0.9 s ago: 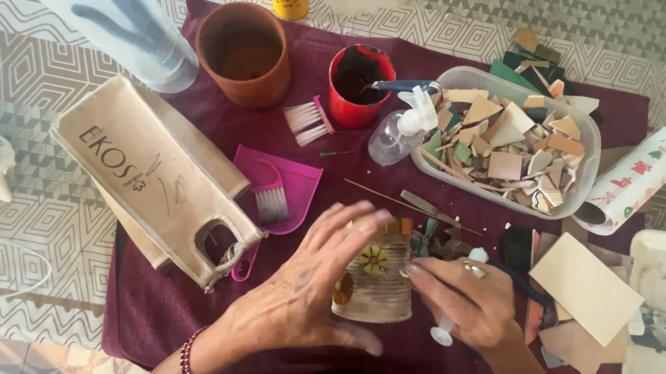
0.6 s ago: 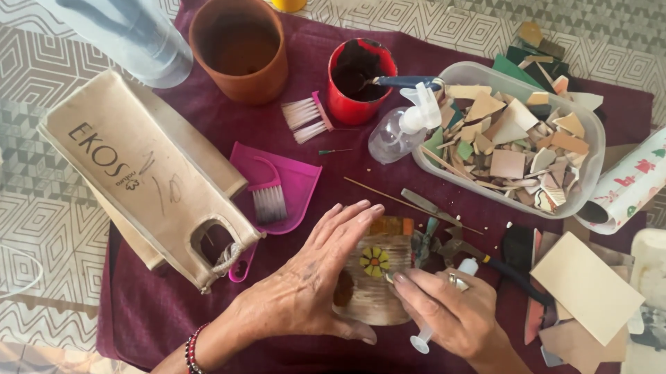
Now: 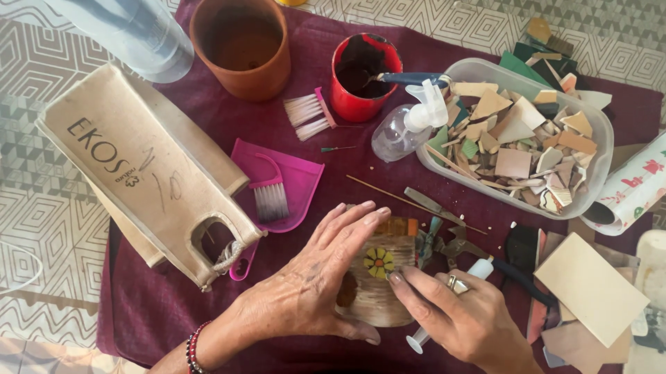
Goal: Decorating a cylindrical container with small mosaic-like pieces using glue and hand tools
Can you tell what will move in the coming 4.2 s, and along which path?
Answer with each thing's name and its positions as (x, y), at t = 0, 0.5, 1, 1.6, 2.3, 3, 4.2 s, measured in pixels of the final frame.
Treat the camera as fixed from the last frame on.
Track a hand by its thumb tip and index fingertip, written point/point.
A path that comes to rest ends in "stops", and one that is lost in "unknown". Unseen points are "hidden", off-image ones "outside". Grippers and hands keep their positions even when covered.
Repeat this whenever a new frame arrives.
plastic glue syringe: (451, 304) (456, 312) (453, 308) (457, 301) (444, 308) (448, 309) (439, 323)
right hand: (419, 298)/(396, 279) (428, 306)/(401, 282) (423, 301)/(396, 283) (407, 296)/(399, 278) (399, 299)/(395, 282) (410, 302)/(394, 284) (410, 306)/(393, 285)

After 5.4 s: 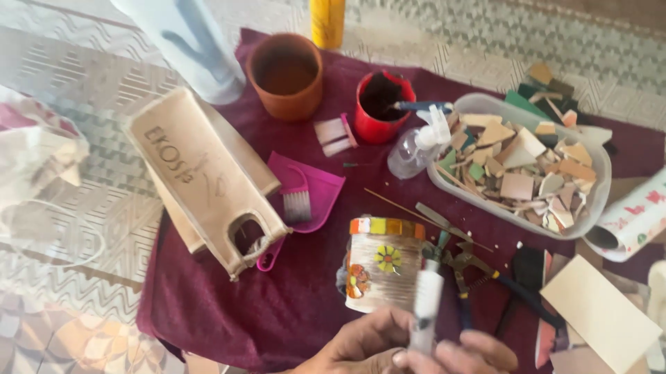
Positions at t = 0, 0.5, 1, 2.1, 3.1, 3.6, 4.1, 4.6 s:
plastic glue syringe: (426, 309) (313, 154) (332, 171) (352, 190) (361, 194) stops
green-headed metal pin: (354, 164) (354, 164) (354, 164) (414, 168) (443, 164) (434, 168) (413, 173) (404, 173)
left hand: (402, 361)/(423, 340) (315, 187)/(315, 157) (329, 192)/(331, 195) (334, 213)/(324, 187) (341, 214)/(327, 193) stops
right hand: (417, 364)/(419, 340) (450, 281)/(456, 270) (453, 277)/(453, 266) (415, 166)/(419, 150) (455, 169)/(453, 158) (441, 175)/(441, 168) (422, 179)/(415, 160) (413, 177)/(406, 161)

